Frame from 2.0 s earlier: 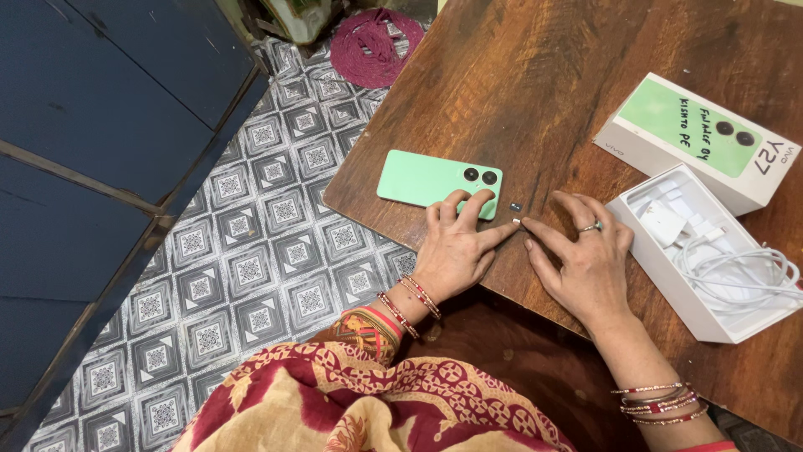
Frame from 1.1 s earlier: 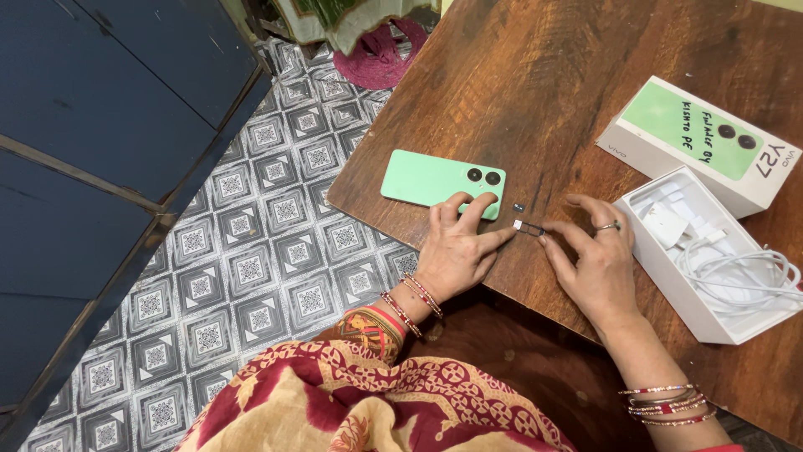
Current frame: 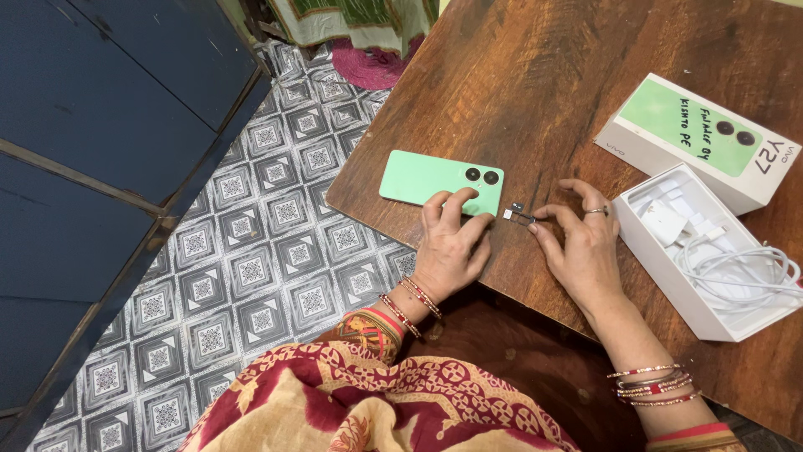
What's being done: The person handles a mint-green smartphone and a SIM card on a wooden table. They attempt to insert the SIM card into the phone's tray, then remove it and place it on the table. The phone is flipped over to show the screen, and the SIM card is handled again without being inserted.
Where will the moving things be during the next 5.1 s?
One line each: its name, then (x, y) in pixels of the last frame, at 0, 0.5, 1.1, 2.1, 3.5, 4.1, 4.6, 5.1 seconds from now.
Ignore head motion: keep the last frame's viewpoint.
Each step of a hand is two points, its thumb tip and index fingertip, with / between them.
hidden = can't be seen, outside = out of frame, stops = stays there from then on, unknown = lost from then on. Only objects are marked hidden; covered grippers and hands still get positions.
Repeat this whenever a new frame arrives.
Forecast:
left hand: (485, 239)/(489, 219) (487, 233)/(489, 202) (487, 231)/(488, 201) (489, 231)/(489, 199) (478, 224)/(476, 163) (476, 225)/(476, 163) (469, 224)/(476, 163) (470, 225)/(476, 163)

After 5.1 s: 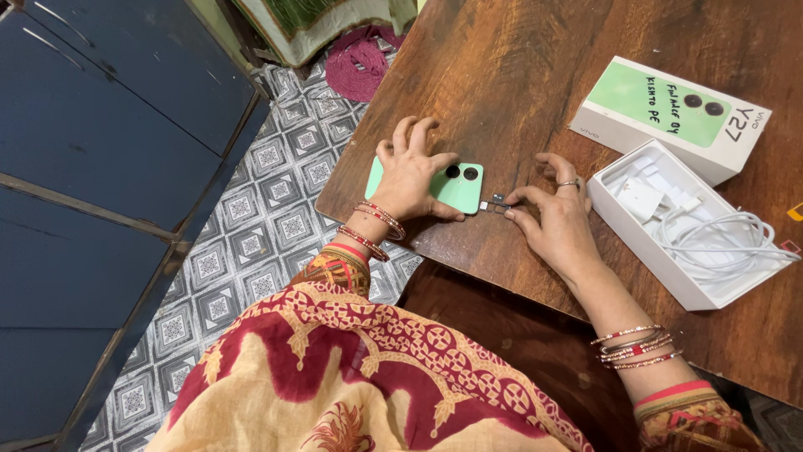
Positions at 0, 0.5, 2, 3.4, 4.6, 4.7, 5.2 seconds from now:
left hand: (454, 227)/(455, 166) (453, 229)/(455, 169) (452, 231)/(455, 169) (466, 233)/(459, 184) (486, 238)/(482, 210) (485, 233)/(481, 209) (485, 225)/(481, 213)
right hand: (505, 219)/(512, 209) (508, 219)/(513, 206) (504, 222)/(513, 209) (488, 215)/(489, 204) (490, 216)/(496, 206) (491, 217)/(496, 207) (494, 220)/(502, 213)

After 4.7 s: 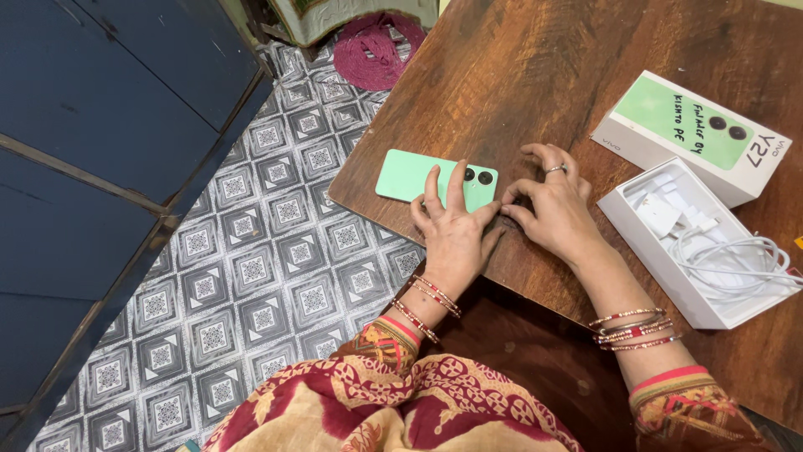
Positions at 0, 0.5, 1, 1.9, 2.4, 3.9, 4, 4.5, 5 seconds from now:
black SIM tray: hidden hidden (509, 217) (513, 226) (513, 229) stops
left hand: (499, 231)/(498, 208) (500, 224)/(497, 212) (500, 222)/(497, 214) (502, 224)/(497, 217) (500, 226)/(496, 217) (505, 232)/(505, 221) (502, 232)/(504, 224) (499, 237)/(507, 226) (498, 239)/(503, 231)
right hand: (505, 216)/(512, 207) (508, 219)/(517, 213) (511, 220)/(517, 214) (513, 229)/(518, 222) (514, 235)/(513, 220) (523, 255)/(535, 235) (525, 253)/(536, 238) (531, 248)/(534, 235) (529, 248)/(534, 237)

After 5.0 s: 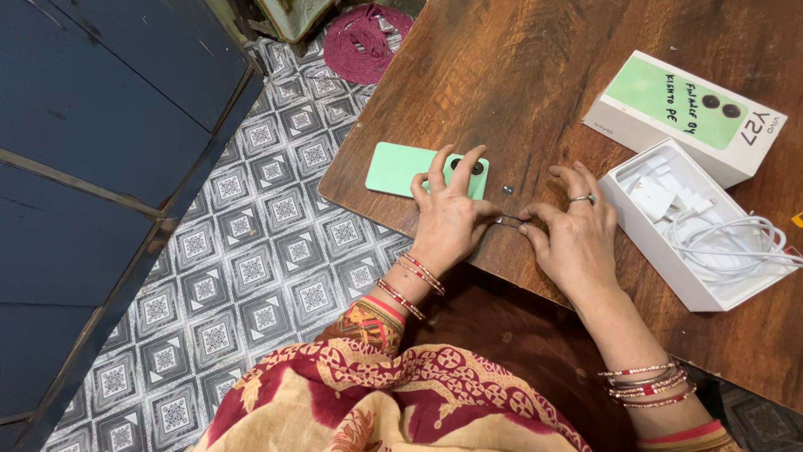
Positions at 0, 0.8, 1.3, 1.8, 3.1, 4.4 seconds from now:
left hand: (492, 227)/(496, 219) (493, 230)/(491, 230) (491, 231)/(491, 221) (491, 229)/(493, 220) (492, 228)/(491, 217) (506, 218)/(500, 212)
right hand: (523, 235)/(527, 224) (522, 236)/(523, 224) (523, 234)/(526, 222) (521, 231)/(527, 218) (528, 209)/(530, 203) (535, 198)/(541, 199)

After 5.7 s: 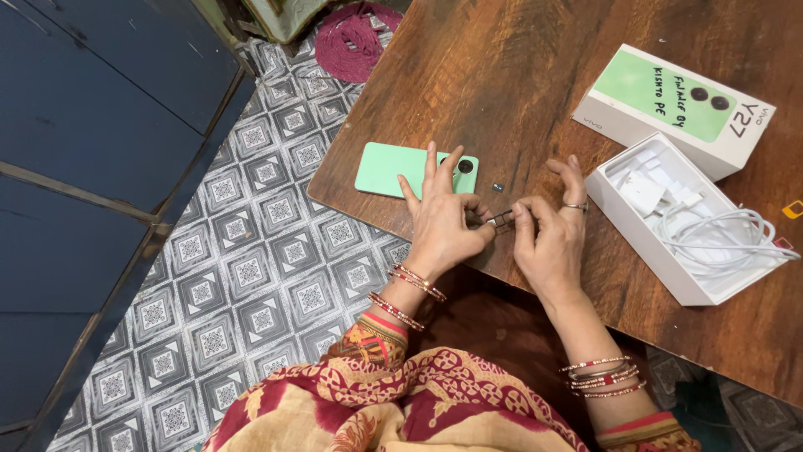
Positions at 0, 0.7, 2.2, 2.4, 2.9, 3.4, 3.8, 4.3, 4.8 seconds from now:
black SIM tray: (501, 218) (500, 216) (504, 219) (507, 220) (508, 218) (496, 210) (488, 212) stops
white SIM card: (491, 222) hidden hidden hidden hidden (484, 214) (476, 214) stops
left hand: (490, 230)/(482, 227) (485, 229)/(481, 224) (491, 225)/(481, 228) (492, 228)/(486, 227) (497, 227)/(487, 229) (485, 218)/(475, 218) (475, 218)/(468, 215) stops
right hand: (516, 206)/(520, 212) (513, 203)/(521, 211) (519, 205)/(524, 216) (520, 206)/(525, 214) (523, 203)/(526, 214) (510, 209)/(517, 210) (496, 220)/(500, 209) stops

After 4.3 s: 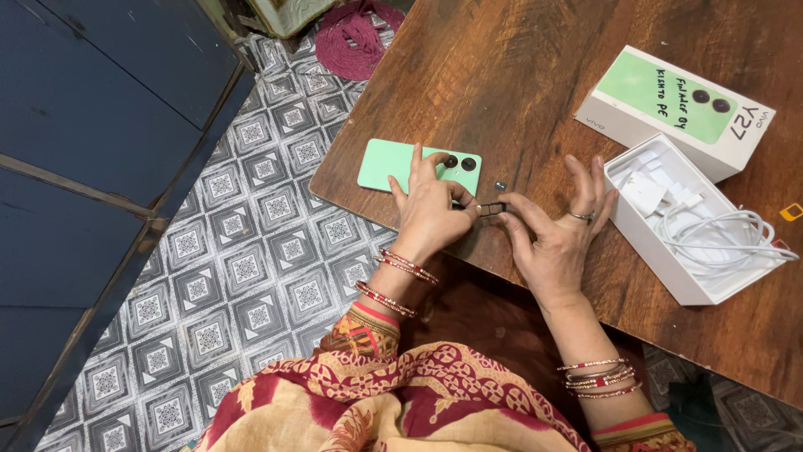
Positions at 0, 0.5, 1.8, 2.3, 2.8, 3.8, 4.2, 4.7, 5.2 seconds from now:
left hand: (477, 215)/(471, 211) (476, 219)/(466, 214) (462, 219)/(461, 212) (461, 222)/(458, 213) (462, 215)/(456, 207) (468, 206)/(465, 202) stops

